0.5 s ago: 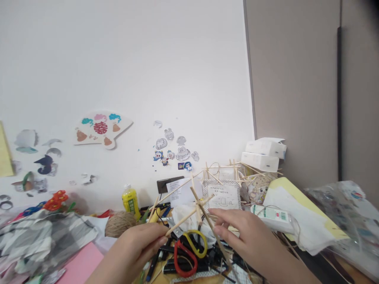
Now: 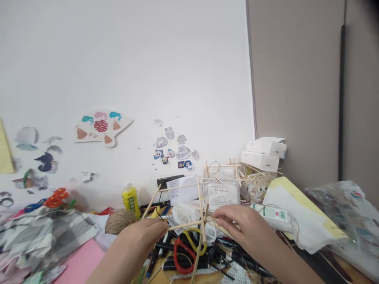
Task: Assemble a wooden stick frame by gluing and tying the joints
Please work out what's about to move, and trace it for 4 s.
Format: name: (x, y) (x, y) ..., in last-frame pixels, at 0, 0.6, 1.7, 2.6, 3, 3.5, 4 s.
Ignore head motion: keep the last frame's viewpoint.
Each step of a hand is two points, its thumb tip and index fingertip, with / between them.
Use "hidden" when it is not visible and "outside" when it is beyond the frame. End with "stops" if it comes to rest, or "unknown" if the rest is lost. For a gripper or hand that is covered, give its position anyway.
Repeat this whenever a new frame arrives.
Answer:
wooden stick frame: (181, 216) (177, 216) (181, 220) (187, 229) (190, 229) (191, 234) (193, 242)
left hand: (160, 231)/(162, 245) (156, 226)/(170, 216) (181, 221)/(177, 234) (186, 221)/(188, 214) (187, 216)/(190, 214) (187, 217)/(187, 220) (185, 220)/(189, 222)
right hand: (218, 218)/(212, 221) (216, 215)/(217, 230) (208, 238)/(206, 194) (214, 211)/(207, 208) (208, 213)/(207, 206) (213, 217)/(211, 197) (203, 228)/(206, 200)

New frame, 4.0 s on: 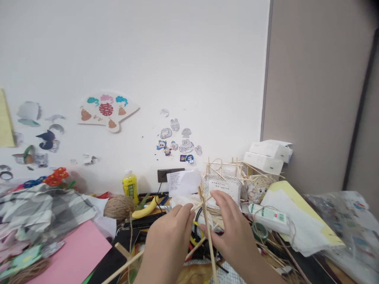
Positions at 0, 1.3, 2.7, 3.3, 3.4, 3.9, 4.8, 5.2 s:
wooden stick frame: (195, 233) (191, 240) (193, 240) (194, 238) (194, 238) (195, 238) (193, 232) (194, 233)
left hand: (190, 211)/(192, 213) (188, 214)/(192, 209) (191, 215)/(196, 207) (190, 214)/(192, 212) (190, 213)/(192, 215) (191, 216)/(192, 216) (189, 211)/(192, 210) (189, 212)/(193, 207)
right hand: (205, 221)/(210, 194) (206, 227)/(197, 212) (208, 227)/(198, 213) (209, 229)/(198, 213) (210, 230)/(198, 214) (208, 233)/(197, 217) stops

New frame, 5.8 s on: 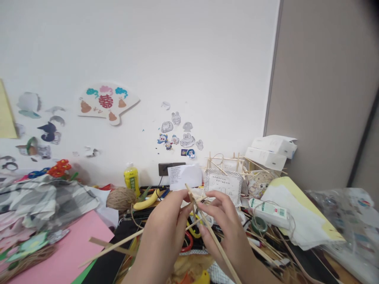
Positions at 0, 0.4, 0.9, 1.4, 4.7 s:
right hand: (206, 225)/(198, 207) (208, 221)/(198, 204) (204, 220)/(196, 202) (206, 231)/(199, 200) (278, 273)/(229, 238)

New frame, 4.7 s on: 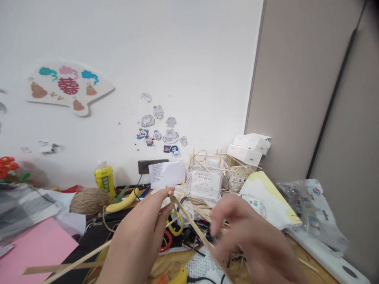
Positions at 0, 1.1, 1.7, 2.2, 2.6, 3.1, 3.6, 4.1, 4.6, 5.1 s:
wooden stick frame: (175, 225) (180, 226) (177, 227) (175, 226) (178, 226) (180, 232) stops
left hand: (170, 205)/(172, 191) (170, 212)/(178, 207) (169, 213)/(175, 206) (168, 212)/(174, 204) (170, 215)/(178, 209) (172, 224)/(184, 218) (176, 223)/(189, 215) (179, 224)/(189, 212) (176, 225)/(186, 217) (177, 226)/(188, 216)
right hand: (242, 271)/(201, 239) (188, 236)/(180, 220) (189, 236)/(179, 214) (188, 232)/(183, 196) (188, 231)/(184, 189) (186, 239)/(176, 195) (187, 241)/(177, 199) stops

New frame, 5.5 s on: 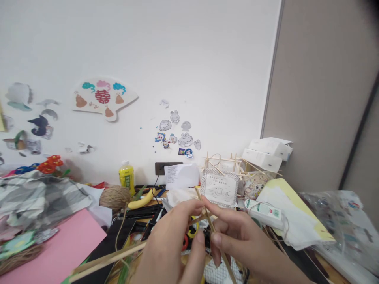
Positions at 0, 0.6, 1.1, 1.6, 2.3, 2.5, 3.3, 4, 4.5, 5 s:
left hand: (197, 231)/(204, 208) (200, 229)/(206, 240) (198, 221)/(201, 227) (195, 225)/(201, 233) (196, 221)/(201, 233) (198, 223)/(202, 234) (197, 228)/(210, 228) (195, 217)/(201, 210) (201, 225)/(207, 229) (195, 222)/(199, 205)

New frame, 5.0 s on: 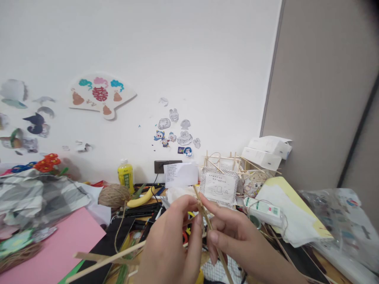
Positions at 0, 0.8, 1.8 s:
left hand: (195, 220)/(199, 204) (195, 219)/(208, 199) (201, 224)/(213, 205)

